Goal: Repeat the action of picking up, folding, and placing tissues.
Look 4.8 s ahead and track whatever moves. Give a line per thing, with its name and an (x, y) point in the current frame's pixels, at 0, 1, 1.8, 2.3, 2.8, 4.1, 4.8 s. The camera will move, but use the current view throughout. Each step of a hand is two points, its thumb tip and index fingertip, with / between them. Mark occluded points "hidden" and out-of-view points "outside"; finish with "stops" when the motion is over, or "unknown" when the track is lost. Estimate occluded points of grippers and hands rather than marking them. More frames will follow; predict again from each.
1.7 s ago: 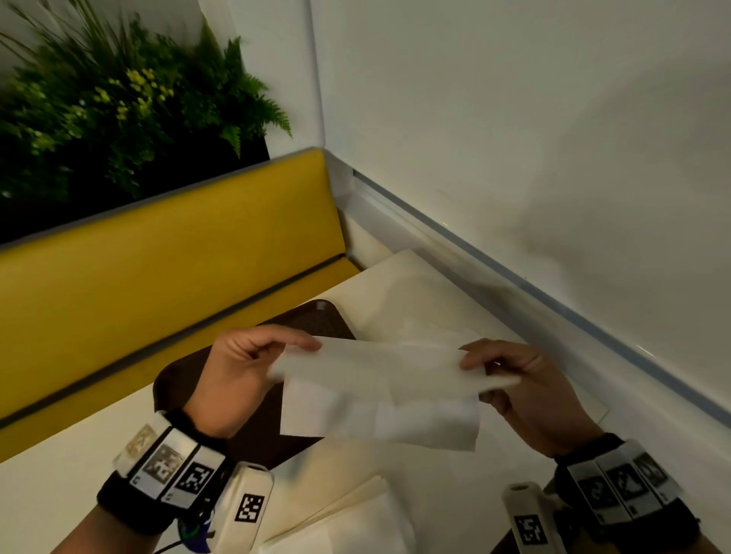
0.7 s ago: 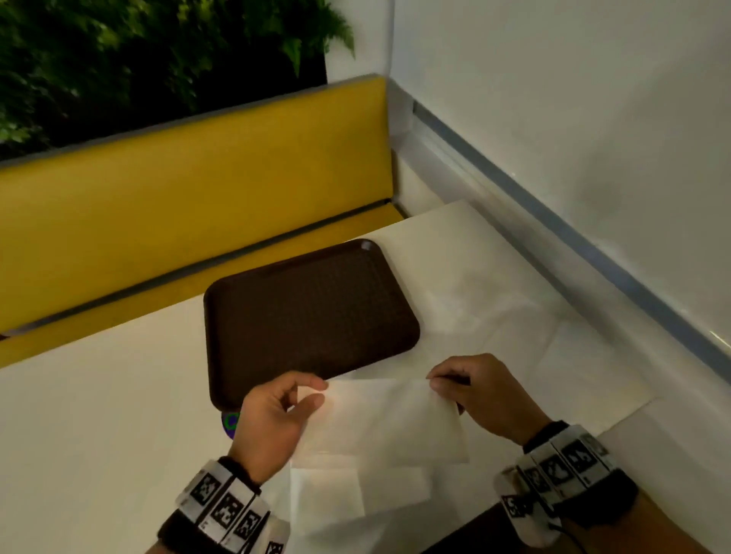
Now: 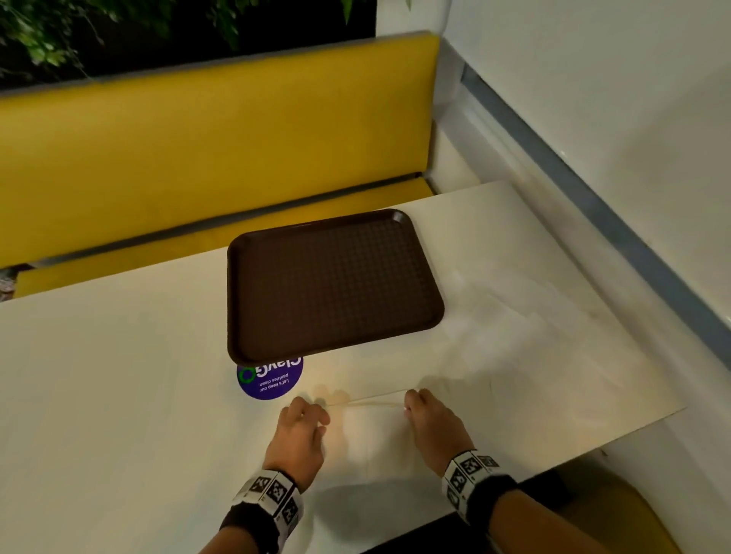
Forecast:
white paper tissue: (368, 437) (371, 420) (371, 420) (371, 420) (371, 420) (371, 420) hidden
white paper tissue: hidden (522, 319) (581, 327) (533, 276) (426, 326) (485, 351) (394, 434)
left hand: (322, 426)/(329, 419) (521, 364)/(549, 344) (593, 295)/(597, 301) (491, 217)/(514, 226) (366, 282)/(391, 279) (434, 226)/(457, 284) (344, 404)/(356, 398)
right hand: (408, 408)/(408, 405) (573, 470)/(582, 466) (597, 422)/(609, 407) (636, 287)/(603, 264) (476, 339)/(464, 323) (548, 308)/(509, 261) (449, 401)/(446, 404)

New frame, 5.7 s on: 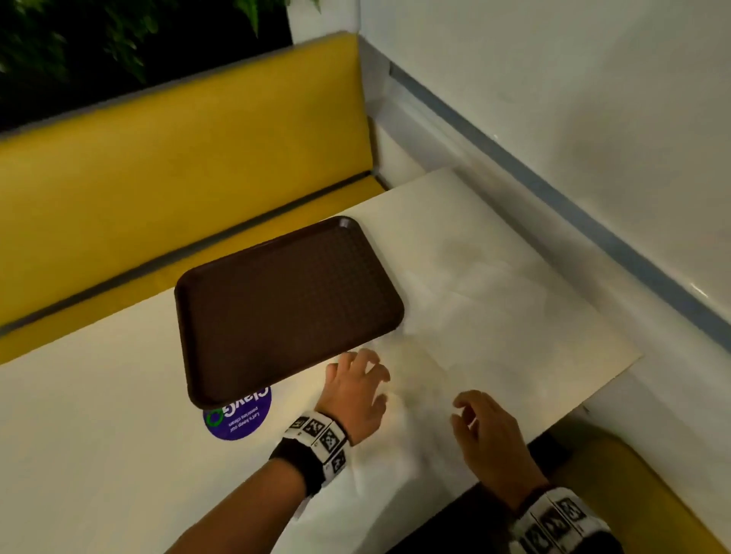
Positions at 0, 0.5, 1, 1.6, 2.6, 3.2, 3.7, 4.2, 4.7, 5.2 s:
white paper tissue: hidden (490, 292) (490, 292) (532, 260) (436, 302) (421, 336) (428, 353) (359, 454) (349, 455) (371, 450)
left hand: (386, 399)/(390, 377) (479, 357)/(494, 322) (494, 347)/(495, 333) (524, 249)/(521, 266) (384, 255)/(432, 263) (408, 301)/(414, 301) (367, 312)/(370, 315) (305, 428)/(307, 435) (302, 437)/(300, 435) (445, 399)/(460, 367)
right hand: (450, 418)/(450, 408) (562, 466)/(564, 460) (563, 459)/(560, 453) (572, 371)/(601, 345) (466, 290)/(444, 269) (488, 275)/(476, 222) (478, 312)/(461, 312) (400, 412)/(398, 414) (381, 416)/(385, 415) (510, 428)/(512, 430)

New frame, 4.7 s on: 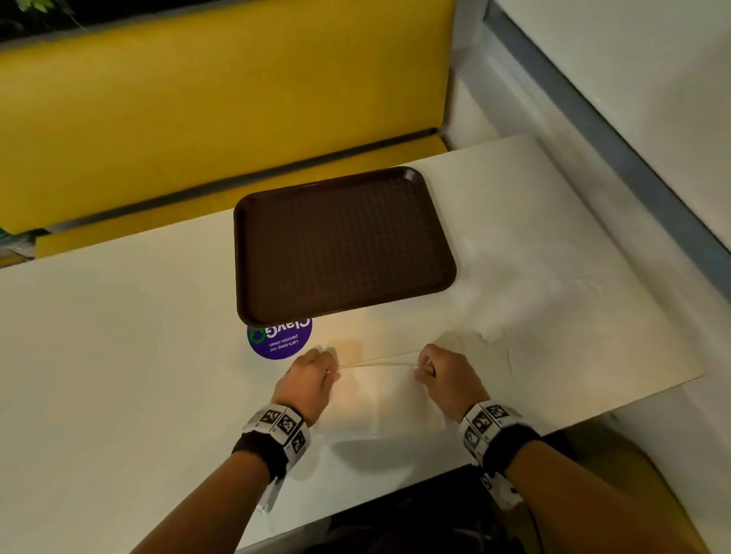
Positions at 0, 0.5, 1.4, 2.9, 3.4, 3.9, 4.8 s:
white paper tissue: (377, 397) (397, 397) stops
white paper tissue: hidden hidden (556, 343) (514, 307) (479, 311) (455, 301) (428, 304)
left hand: (337, 370)/(335, 368) (486, 367)/(507, 340) (581, 343)/(572, 345) (457, 238)/(473, 227) (465, 234)/(477, 243) (462, 227)/(468, 213) (395, 234)/(405, 227)
right hand: (417, 369)/(421, 368) (549, 409)/(552, 411) (607, 417)/(603, 415) (641, 298)/(638, 300) (646, 303)/(611, 271) (475, 243)/(466, 229) (526, 290)/(513, 297)

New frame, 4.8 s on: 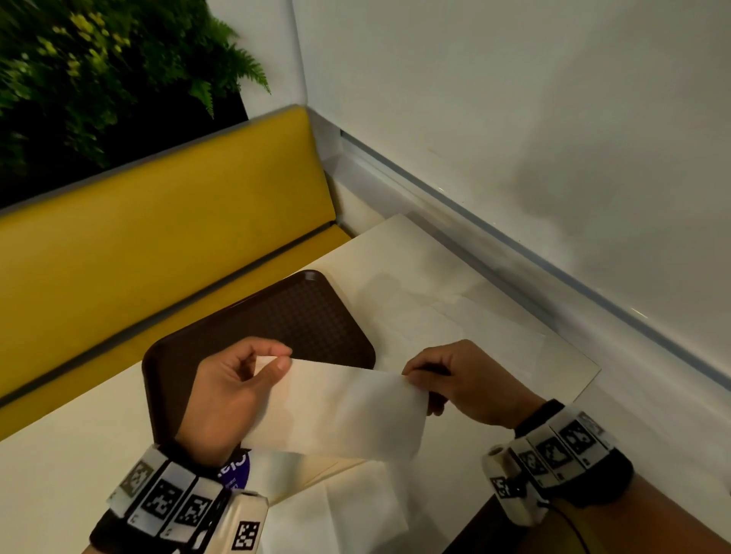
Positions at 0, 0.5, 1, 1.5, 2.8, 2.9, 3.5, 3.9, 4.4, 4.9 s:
white paper tissue: (340, 409) (342, 522) (339, 515) (359, 499) stops
white paper tissue: hidden hidden hidden hidden (439, 348) (450, 342) (355, 352) (391, 371) (406, 390) (386, 415)
left hand: (285, 361)/(290, 354) (279, 513)/(279, 510) (282, 509)/(280, 504) (412, 406)/(405, 389) (446, 345)/(447, 345) (440, 330)/(443, 328) (275, 340)/(276, 336) (347, 364)/(316, 336) (380, 373)/(388, 369) (378, 380)/(384, 387)
right hand: (411, 372)/(403, 381) (376, 455)/(378, 466) (369, 459)/(371, 469) (479, 461)/(476, 464) (526, 436)/(521, 433) (515, 408)/(514, 400) (427, 341)/(410, 328) (413, 367)/(396, 350) (416, 384)/(417, 364) (386, 370)/(389, 378)

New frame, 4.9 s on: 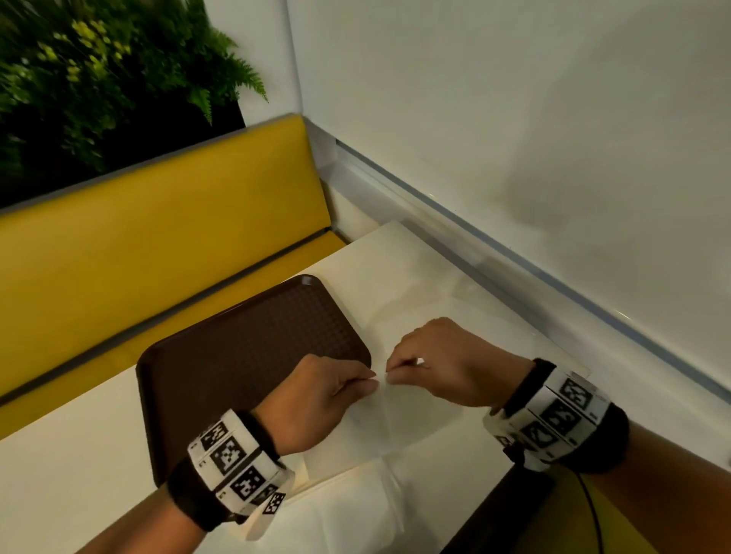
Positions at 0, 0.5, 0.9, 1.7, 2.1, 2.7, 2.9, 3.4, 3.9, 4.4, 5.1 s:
white paper tissue: (383, 417) (346, 485) (342, 533) (345, 506) stops
white paper tissue: hidden hidden hidden hidden (478, 343) (489, 343) (527, 305) (392, 304) (381, 332) (389, 358) (355, 354)
left hand: (377, 380)/(382, 387) (276, 466)/(282, 477) (262, 522)/(261, 531) (345, 460)/(348, 440) (483, 402)/(491, 380) (506, 360)/(504, 362) (494, 300)/(495, 301) (320, 268)/(345, 273) (330, 331)/(332, 309) (299, 326)/(309, 323) (314, 301)/(312, 297)
right hand: (385, 370)/(388, 378) (388, 425)/(383, 429) (366, 468)/(367, 475) (424, 461)/(424, 462) (529, 497)/(529, 493) (554, 442)/(551, 437) (544, 361)/(565, 339) (456, 302)/(448, 309) (448, 335)/(436, 332) (474, 333)/(465, 339) (379, 318)/(374, 316)

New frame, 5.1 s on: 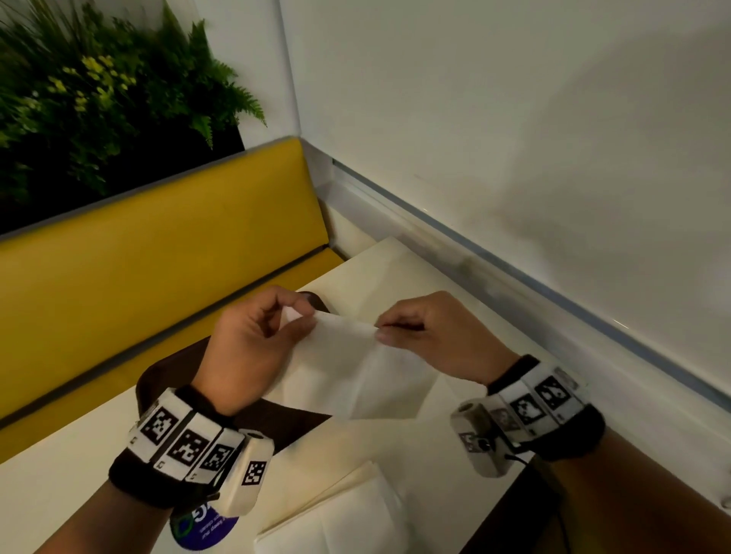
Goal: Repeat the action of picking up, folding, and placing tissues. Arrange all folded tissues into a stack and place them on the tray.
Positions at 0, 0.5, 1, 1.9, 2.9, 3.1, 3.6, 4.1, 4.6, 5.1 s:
white paper tissue: (354, 369) (354, 480) (338, 540) (359, 522) stops
white paper tissue: hidden hidden hidden (431, 380) (400, 376) (400, 408) (410, 415) (414, 401) (366, 420) (365, 440)
left hand: (313, 317)/(311, 314) (287, 458)/(291, 451) (268, 553)/(278, 545) (452, 412)/(446, 382) (388, 304)/(390, 318) (302, 342)/(361, 356) (360, 395)/(361, 386) (343, 378)/(355, 362) (366, 364)/(365, 361) (335, 380)/(336, 381)
right hand: (377, 333)/(372, 331) (405, 421)/(397, 419) (366, 484)/(364, 490) (536, 504)/(535, 496) (465, 350)/(444, 339) (452, 375)/(437, 365) (465, 403)/(452, 389) (510, 416)/(484, 395) (376, 388)/(370, 359) (356, 395)/(354, 397)

